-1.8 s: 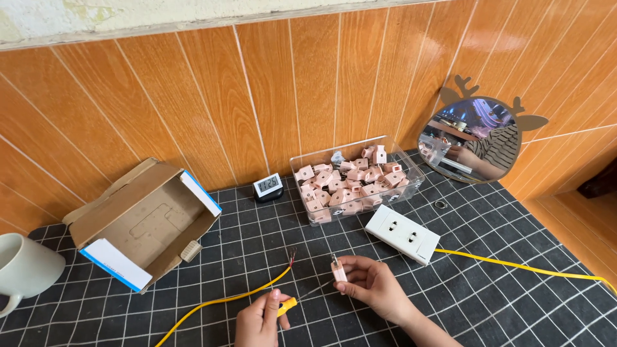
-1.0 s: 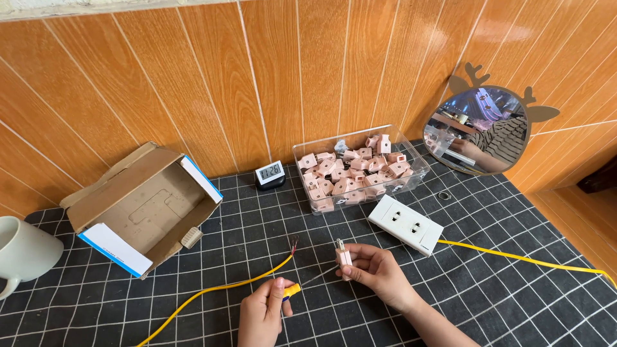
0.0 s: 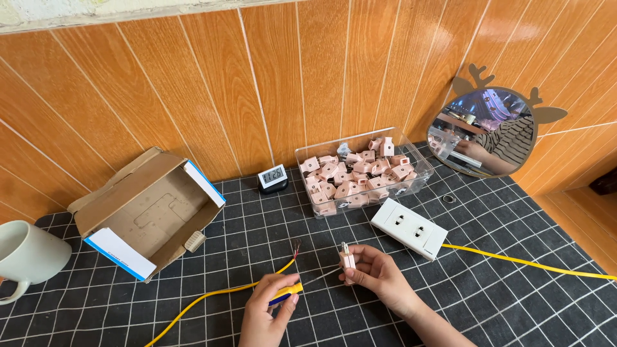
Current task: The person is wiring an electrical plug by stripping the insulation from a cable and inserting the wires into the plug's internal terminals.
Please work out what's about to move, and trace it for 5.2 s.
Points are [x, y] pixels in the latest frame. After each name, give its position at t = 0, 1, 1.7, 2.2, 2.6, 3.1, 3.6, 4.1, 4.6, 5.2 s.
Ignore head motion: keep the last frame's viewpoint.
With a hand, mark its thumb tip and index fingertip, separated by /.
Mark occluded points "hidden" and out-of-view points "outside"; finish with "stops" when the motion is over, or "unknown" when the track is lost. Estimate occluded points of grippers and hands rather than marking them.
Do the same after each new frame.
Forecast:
left hand: [297, 295]/[301, 282] [295, 294]/[300, 285] [294, 301]/[305, 292] [288, 300]/[294, 283] [284, 293]/[296, 288] [294, 294]/[298, 283] [283, 289]/[293, 289] [274, 289]/[287, 283] [278, 292]/[291, 288] [278, 292]/[291, 288]
right hand: [347, 272]/[342, 253] [349, 267]/[335, 253] [357, 264]/[335, 251] [351, 271]/[337, 254] [351, 273]/[340, 253] [351, 270]/[341, 253] [349, 269]/[347, 252] [363, 254]/[353, 246] [348, 276]/[348, 256] [344, 268]/[342, 254]

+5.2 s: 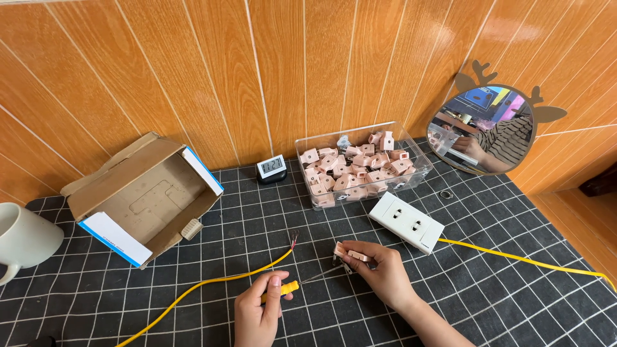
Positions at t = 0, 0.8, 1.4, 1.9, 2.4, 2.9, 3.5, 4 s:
yellow-handled screwdriver: [290, 287] [289, 274] [292, 280] stops
pink plug housing: [351, 254] [367, 239] [371, 235] [365, 237] stops
left hand: [276, 280]/[289, 277] [282, 280]/[288, 271] [284, 280]/[292, 276] [287, 280]/[294, 276] [287, 280]/[294, 277] [286, 280]/[293, 276] [292, 283]/[293, 274] [294, 286]/[296, 277]
right hand: [342, 258]/[340, 245] [359, 249]/[365, 242] [374, 232]/[370, 230] [367, 241]/[372, 235] [348, 267]/[349, 264] [340, 285]/[339, 284] [353, 260]/[349, 255] [352, 261]/[346, 255]

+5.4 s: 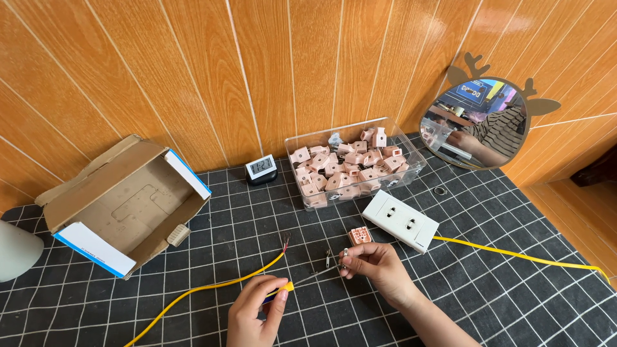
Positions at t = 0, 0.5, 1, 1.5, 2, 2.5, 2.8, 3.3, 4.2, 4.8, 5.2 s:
yellow-handled screwdriver: [287, 287] [289, 289] [290, 288] [287, 287] [286, 293] [289, 291] [285, 292] [287, 288] [312, 321] stops
yellow cable with stripped end: [205, 287] [205, 287] [205, 287] [205, 287] [205, 287] [205, 287] [205, 287] [205, 287] [205, 287] [220, 308] [225, 321]
metal plug prong: [344, 259] [343, 262] [343, 261] [341, 262] [341, 264] [341, 262] [339, 263] [340, 260] [360, 232] [332, 290] [334, 335]
left hand: [284, 292]/[290, 284] [285, 294]/[291, 284] [286, 296]/[294, 280] [287, 293]/[292, 280] [277, 285]/[290, 288] [287, 289]/[293, 282] [275, 282]/[289, 286] [285, 288]/[292, 281] [290, 288]/[286, 269] [280, 294]/[297, 281] [292, 300]/[303, 273]
right hand: [343, 261]/[341, 259] [342, 263]/[341, 262] [343, 262]/[342, 262] [341, 265]/[342, 263] [340, 265]/[339, 265] [341, 263]/[340, 261] [339, 265]/[339, 262] [340, 262]/[340, 258] [362, 237]/[359, 233] [337, 300]/[318, 251] [337, 335]/[303, 268]

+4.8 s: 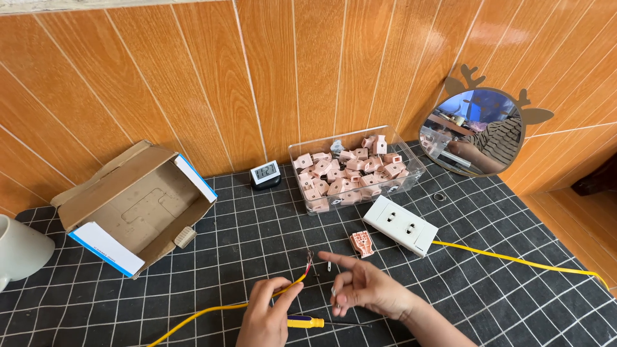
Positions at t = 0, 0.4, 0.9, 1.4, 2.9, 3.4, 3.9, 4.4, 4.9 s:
yellow cable with stripped end: [226, 307] [231, 320] [232, 320] [232, 317] [221, 311] [219, 310] [225, 309] [227, 310] [206, 311]
metal plug prong: [334, 293] [336, 337] [332, 275] [325, 285] [325, 287] [327, 292] [329, 283] [328, 282] [327, 277]
left hand: [283, 297]/[300, 284] [295, 303]/[306, 276] [293, 308]/[315, 283] [300, 308]/[327, 293] [293, 307]/[322, 298] [295, 309]/[324, 297] [295, 308]/[329, 304] [297, 310]/[325, 301] [298, 327]/[318, 316]
right hand: [339, 303]/[320, 255] [338, 337]/[306, 271] [337, 277]/[334, 270] [329, 284]/[326, 280] [328, 287]/[326, 282] [328, 292]/[326, 291] [332, 282]/[326, 280] [331, 282]/[326, 279] [332, 278]/[329, 274]

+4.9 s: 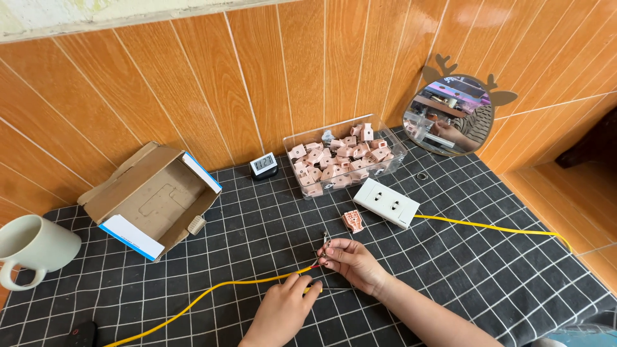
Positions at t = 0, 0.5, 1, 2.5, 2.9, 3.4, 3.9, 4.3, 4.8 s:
yellow-handled screwdriver: [308, 289] [303, 280] [273, 269] [278, 267] [281, 269] [284, 264] [253, 255] stops
yellow cable with stripped end: [220, 284] [209, 285] [202, 277] [210, 271] [206, 275] [206, 277] [193, 278] [203, 288] [201, 292]
metal plug prong: [323, 252] [323, 253] [323, 251] [323, 254] [323, 254] [325, 253] [321, 254] [319, 248] [304, 240]
left hand: [300, 295]/[317, 285] [297, 287]/[306, 276] [275, 273]/[276, 267] [280, 275]/[286, 263] [279, 278]/[288, 272] [283, 277]/[289, 264] [256, 260]/[257, 247] [301, 278]/[296, 284] [296, 272]/[294, 273]

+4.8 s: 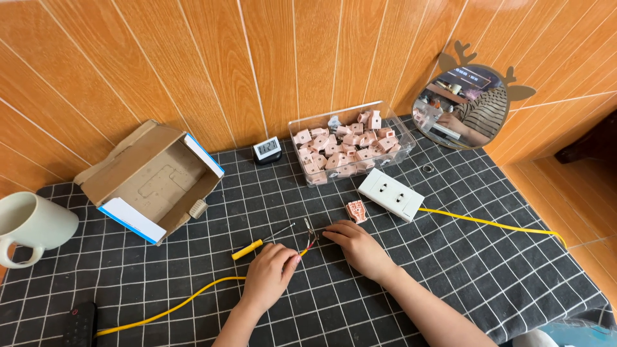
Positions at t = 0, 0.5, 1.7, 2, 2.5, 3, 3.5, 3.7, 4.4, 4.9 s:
yellow-handled screwdriver: [255, 245] [262, 239] [292, 250] [292, 253] [306, 279] [286, 250] [288, 253] stops
yellow cable with stripped end: [213, 283] [222, 268] stops
metal plug prong: [309, 227] [319, 247] stops
metal plug prong: [323, 232] [338, 228] [337, 236] [338, 235] [323, 252] [338, 233] stops
left hand: [299, 258]/[297, 258] [267, 248]/[270, 237] [292, 256]/[294, 253] [290, 258]/[295, 259] [305, 269]/[307, 257] [290, 257]/[290, 245] [287, 258]/[294, 245] [282, 255]/[289, 249] [284, 252]/[293, 249] [289, 255]/[293, 246]
right hand: [342, 242]/[324, 233] [337, 235]/[332, 226] [340, 238]/[334, 234] [340, 237]/[335, 233] [326, 253]/[322, 250] [340, 234]/[335, 232] stops

